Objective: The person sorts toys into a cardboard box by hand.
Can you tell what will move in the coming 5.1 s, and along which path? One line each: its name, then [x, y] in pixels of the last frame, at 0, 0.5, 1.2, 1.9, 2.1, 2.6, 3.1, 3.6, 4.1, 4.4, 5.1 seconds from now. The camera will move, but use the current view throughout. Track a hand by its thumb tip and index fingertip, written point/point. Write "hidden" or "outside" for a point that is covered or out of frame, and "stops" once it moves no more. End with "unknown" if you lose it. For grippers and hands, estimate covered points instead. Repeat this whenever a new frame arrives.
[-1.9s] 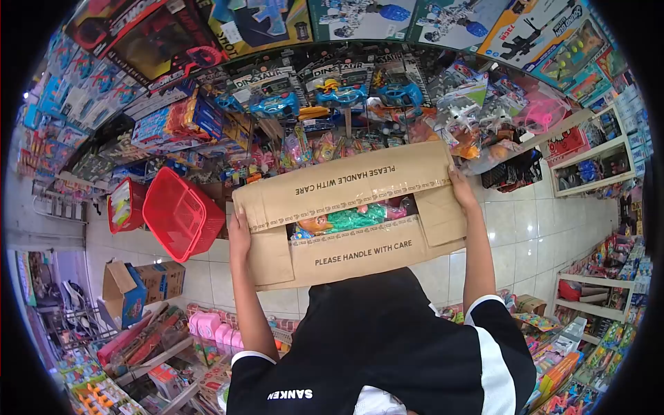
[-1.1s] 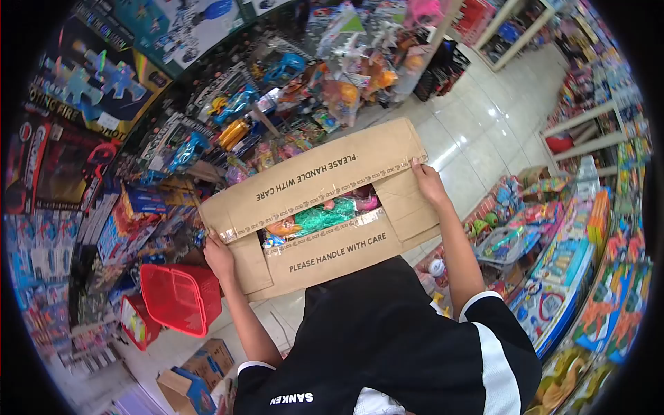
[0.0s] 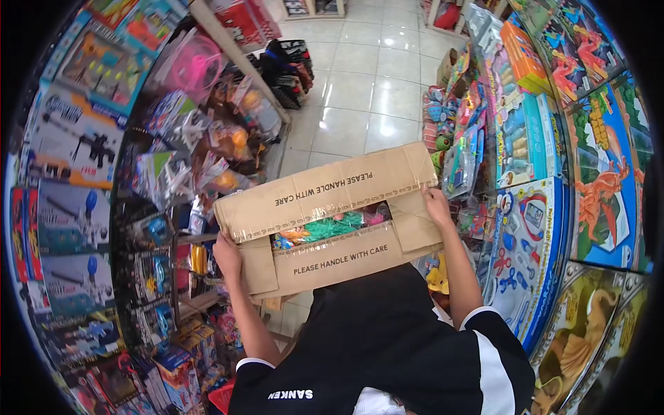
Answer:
cardboard box printed 'Please handle with care': [330, 221] [360, 154] [372, 134] [375, 133] [373, 132] [373, 132] [373, 132] [373, 132] hidden hidden hidden
left hand: [226, 227]/[227, 232] [268, 138]/[265, 143] [320, 116]/[317, 119] [330, 118]/[325, 120] [333, 123]/[328, 128] [338, 175]/[338, 183] [321, 260]/[324, 261] [376, 333]/[378, 330] [398, 335]/[401, 328] [391, 350]/[391, 345] [378, 371]/[377, 366]
right hand: [423, 184]/[425, 196] [442, 149]/[441, 163] [423, 138]/[424, 147] [424, 147]/[427, 148] [424, 148]/[427, 148] [416, 162]/[418, 164] [413, 186]/[411, 184] [356, 223]/[357, 222] [314, 281]/[317, 275] [293, 308]/[296, 304] [299, 378]/[300, 373]

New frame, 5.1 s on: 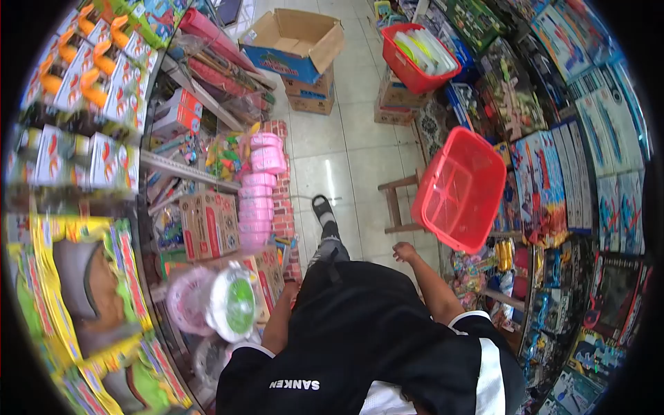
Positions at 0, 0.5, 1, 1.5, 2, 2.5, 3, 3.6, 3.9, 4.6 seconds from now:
open blue-sided cardboard box: [293, 45] [293, 45] [293, 45] [293, 45] [293, 45] [295, 61] [305, 97] [321, 146] [336, 200] [373, 311]
left hand: [300, 278]/[304, 283] [265, 181]/[269, 180] [265, 115]/[269, 118] [293, 55]/[290, 64] [281, 63]/[279, 63] [265, 78]/[265, 82] [261, 121]/[261, 117] [272, 185]/[267, 174] [293, 256]/[286, 242] [322, 357]/[318, 341]
right hand: [392, 246]/[392, 249] [384, 192]/[385, 197] [374, 114]/[375, 119] [335, 19]/[342, 13] [339, 27]/[340, 26] [334, 51]/[340, 49] [345, 104]/[349, 101] [364, 194]/[378, 162] [386, 271]/[406, 225] [393, 377]/[419, 355]

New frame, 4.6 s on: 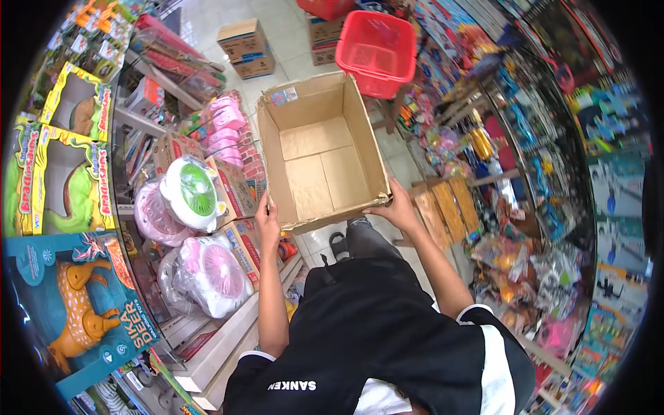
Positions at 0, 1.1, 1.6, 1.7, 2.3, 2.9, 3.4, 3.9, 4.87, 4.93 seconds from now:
open blue-sided cardboard box: [322, 151] [471, 229] [471, 223] stops
empty red plastic basket: [377, 52] [377, 52] [377, 52] [377, 52] [377, 52] [377, 52] [377, 52] [332, 39] [239, 26] [237, 25]
left hand: [272, 199]/[268, 188] [441, 244]/[438, 229] [364, 261]/[358, 262] [345, 272]/[338, 274] [301, 266]/[302, 267] [301, 230]/[301, 235] [330, 71]/[328, 75] [298, 40]/[295, 42] [222, 42]/[219, 38] [220, 40]/[218, 37]
right hand: [368, 212]/[384, 169] [456, 294]/[480, 286] [424, 294]/[428, 296] [416, 299]/[416, 304] [378, 249]/[384, 250] [384, 212]/[387, 215] [413, 84]/[410, 89] [359, 53]/[361, 50] [266, 14]/[268, 11] [263, 12]/[264, 9]

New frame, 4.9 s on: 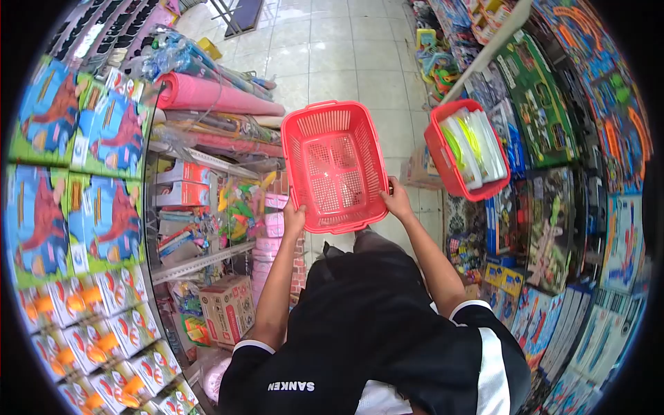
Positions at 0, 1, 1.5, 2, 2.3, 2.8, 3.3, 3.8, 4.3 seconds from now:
empty red plastic basket: [334, 167] [325, 121] stops
red basket with packaged toys: [468, 149] [468, 149] [468, 149] [468, 149] [468, 151] [469, 154] [465, 200] [469, 286] [463, 328]
apple abacus pack with white-backed card: hidden hidden hidden [452, 157] [452, 157] [453, 157] [441, 204] [446, 284] [443, 324]
left hand: [303, 207]/[301, 192] [279, 142]/[289, 147] [297, 218]/[297, 222] [378, 181]/[373, 186] [432, 106]/[426, 107] [452, 111]/[446, 109] [452, 149]/[454, 151] [464, 236]/[467, 237] [466, 291]/[464, 284]
right hand: [382, 192]/[386, 178] [370, 137]/[372, 138] [411, 218]/[414, 224] [456, 218]/[452, 220] [498, 195]/[487, 195] [488, 193]/[486, 200] [474, 253]/[476, 253] [467, 330]/[469, 327] [457, 362]/[462, 362]

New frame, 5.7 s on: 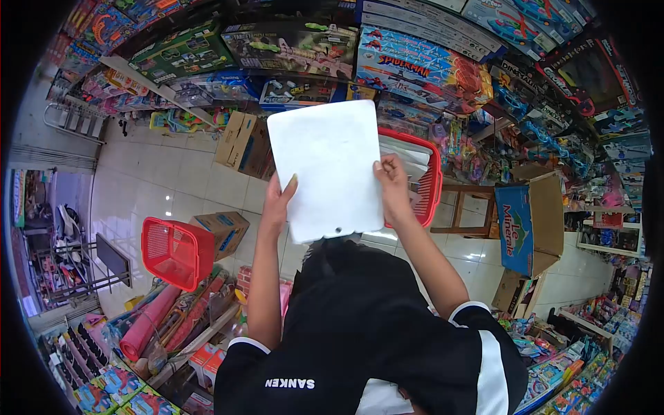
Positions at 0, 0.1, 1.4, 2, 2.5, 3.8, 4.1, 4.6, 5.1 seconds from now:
apple abacus pack with white-backed card: [327, 170] [320, 175] [334, 254] [377, 301] [439, 309] [508, 287] [512, 288] [533, 256] [550, 238]
green abacus in clear bag: hidden hidden [375, 184] [434, 239] [507, 270] [529, 237] [513, 233] [553, 238] hidden
left hand: [296, 178]/[293, 166] [294, 177]/[289, 167] [325, 279]/[315, 273] [377, 337]/[363, 329] [438, 342]/[428, 332] [522, 311]/[509, 308] [526, 310]/[514, 308] [546, 279]/[538, 276] [554, 262]/[554, 255]
right hand: [376, 164]/[376, 164] [368, 169]/[368, 168] [399, 179]/[399, 170] [460, 220]/[454, 215] [527, 259]/[523, 255] [536, 240]/[534, 237] [521, 245]/[516, 234] [558, 233]/[551, 252] [570, 234]/[563, 230]

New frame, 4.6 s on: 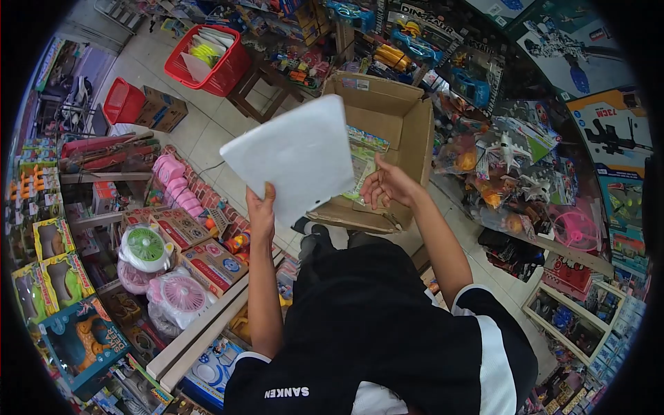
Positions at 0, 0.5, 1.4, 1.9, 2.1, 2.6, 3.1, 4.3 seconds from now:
apple abacus pack with white-backed card: [294, 159] [359, 163] [359, 166] [349, 175] [354, 168] stops
left hand: [269, 182]/[264, 172] [314, 178]/[311, 159] [340, 184]/[327, 167] [338, 177]/[336, 172] [303, 171]/[303, 161] [249, 225]/[252, 224] [244, 263]/[246, 263] [160, 85]/[163, 83]
right hand: [375, 159]/[361, 191] [403, 171]/[392, 161] [367, 187]/[377, 183] [369, 176]/[377, 164] [362, 156]/[362, 149] [270, 194]/[271, 187] [301, 203]/[307, 207] [191, 43]/[192, 39]

